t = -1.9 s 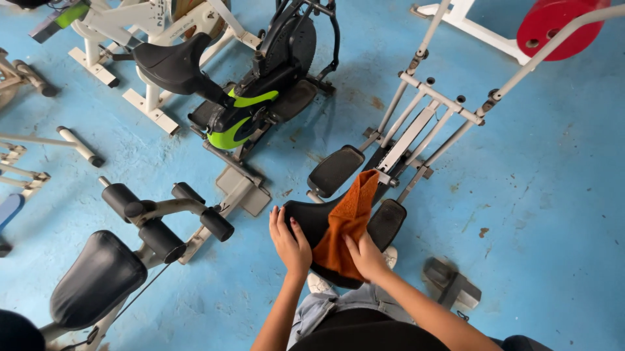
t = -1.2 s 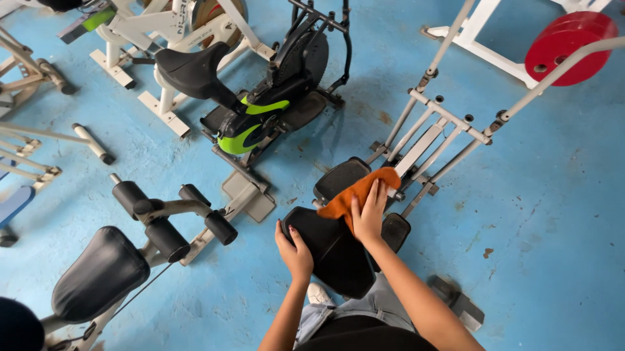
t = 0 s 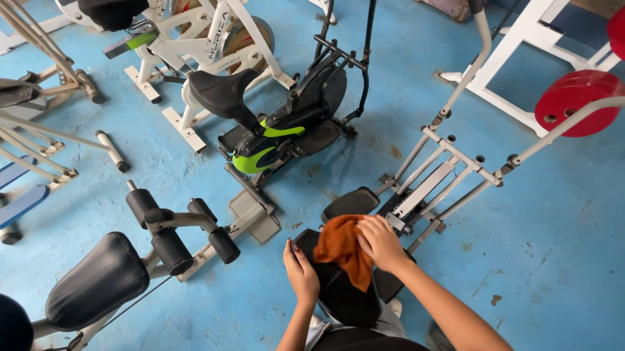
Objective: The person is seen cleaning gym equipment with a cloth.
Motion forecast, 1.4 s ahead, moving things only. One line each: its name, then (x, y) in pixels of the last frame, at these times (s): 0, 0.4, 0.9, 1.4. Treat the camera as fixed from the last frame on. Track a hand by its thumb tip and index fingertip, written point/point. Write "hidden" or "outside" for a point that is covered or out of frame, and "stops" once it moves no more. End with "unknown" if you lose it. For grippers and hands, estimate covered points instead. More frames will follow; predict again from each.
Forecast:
orange cleaning cloth: (344, 246) (317, 237) (334, 238) (361, 229)
right hand: (354, 237)/(352, 228) (334, 262)/(321, 239) (329, 261)/(332, 235) (344, 243)/(345, 221)

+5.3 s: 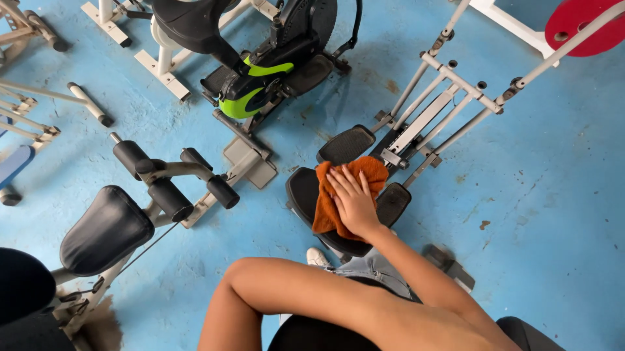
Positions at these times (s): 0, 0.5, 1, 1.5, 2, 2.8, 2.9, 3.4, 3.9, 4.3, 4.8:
orange cleaning cloth: (347, 195) (347, 194) (346, 196) (348, 187) (354, 201) (353, 195) (351, 205) (358, 212) (350, 218) (351, 226) (340, 213)
right hand: (338, 197)/(330, 177) (346, 207)/(334, 187) (339, 197)/(328, 180) (340, 191)/(329, 171) (342, 209)/(345, 189) (339, 194)/(346, 168) (340, 211)/(344, 182) (354, 195)/(374, 186) (343, 212)/(360, 187) (339, 244)/(344, 213) (321, 233)/(319, 205)

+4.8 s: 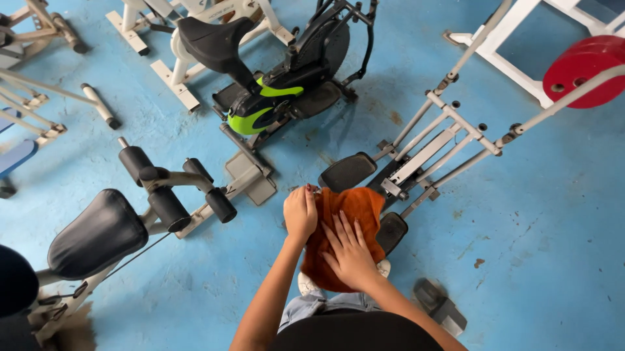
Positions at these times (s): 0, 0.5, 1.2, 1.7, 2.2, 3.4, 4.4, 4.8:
orange cleaning cloth: (342, 232) (344, 236) (334, 228) (330, 233) (336, 235) (338, 216) (343, 221) (355, 225)
left hand: (308, 189)/(315, 194) outside/(330, 349) unknown
right hand: (321, 251)/(322, 222) (325, 238)/(322, 210) (312, 248)/(306, 224) (307, 254)/(301, 228) (331, 249)/(324, 227) (328, 211)/(325, 192) (325, 256)/(321, 227) (399, 227)/(394, 216)

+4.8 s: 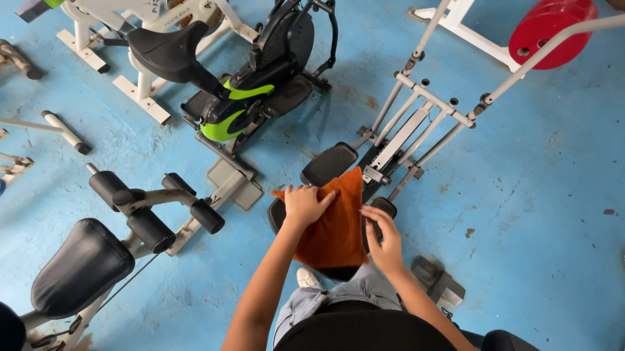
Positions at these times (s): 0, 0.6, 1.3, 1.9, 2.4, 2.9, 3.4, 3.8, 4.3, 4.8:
orange cleaning cloth: (327, 219) (319, 198) (314, 224) (333, 270) (400, 332) outside (163, 345) (130, 286) (162, 175) (176, 98)
left hand: (336, 194)/(319, 192) (315, 178)/(300, 164) (320, 238)/(296, 220) (334, 289)/(339, 273) (415, 327)/(407, 341) outside/(388, 349) (163, 349)/(158, 348) (138, 290)/(125, 287) (143, 174)/(141, 178) (146, 87)/(140, 87)
right hand: (367, 222)/(361, 211) (330, 203)/(331, 182) (335, 261)/(325, 234) (375, 305)/(348, 286) (441, 349)/(419, 347) (398, 345)/(369, 327) (159, 336)/(155, 319) (142, 278)/(151, 268) (187, 176)/(188, 179) (209, 102)/(210, 103)

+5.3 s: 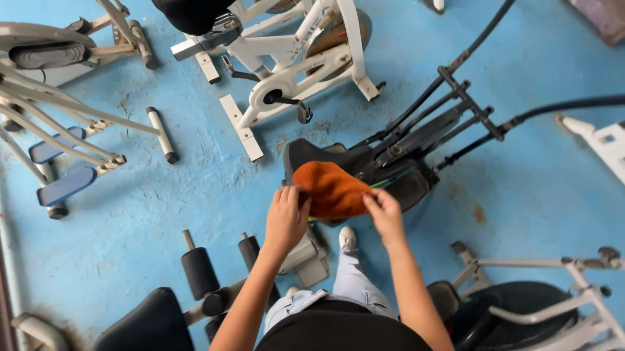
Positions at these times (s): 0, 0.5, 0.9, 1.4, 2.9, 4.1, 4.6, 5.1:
orange cleaning cloth: (330, 190) (328, 165) (326, 144) (333, 157) (308, 161) (325, 169) (309, 156) (325, 173)
left hand: (309, 203)/(303, 193) (334, 155)/(308, 135) (315, 135)/(305, 114) (323, 171)/(304, 159) (310, 159)/(289, 143) (338, 171)/(322, 148) (317, 136)/(291, 115) (328, 163)/(308, 144)
right hand: (365, 196)/(365, 190) (352, 157)/(354, 139) (322, 148)/(319, 126) (343, 193)/(324, 171) (314, 177)/(305, 147) (343, 193)/(333, 162) (318, 161)/(315, 135) (338, 192)/(329, 160)

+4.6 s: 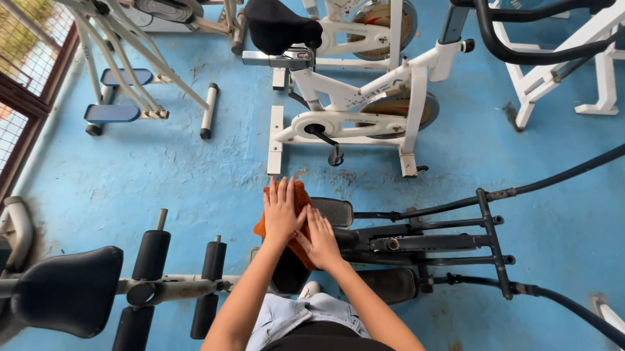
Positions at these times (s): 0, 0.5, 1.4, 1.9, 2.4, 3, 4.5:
orange cleaning cloth: (289, 222) (292, 248) (293, 260) (296, 258) (289, 254) (274, 241) (290, 271)
left hand: (307, 208)/(293, 178) (302, 240)/(291, 213) (268, 277)/(264, 251) (277, 288)/(260, 265) (258, 286)/(245, 272) (252, 286)/(247, 270) (253, 286)/(247, 271)
right hand: (293, 233)/(307, 206) (294, 274)/(304, 237) (288, 226)/(295, 209) (274, 255)/(275, 227) (266, 267)/(257, 241) (255, 227)/(254, 209) (264, 282)/(275, 248)

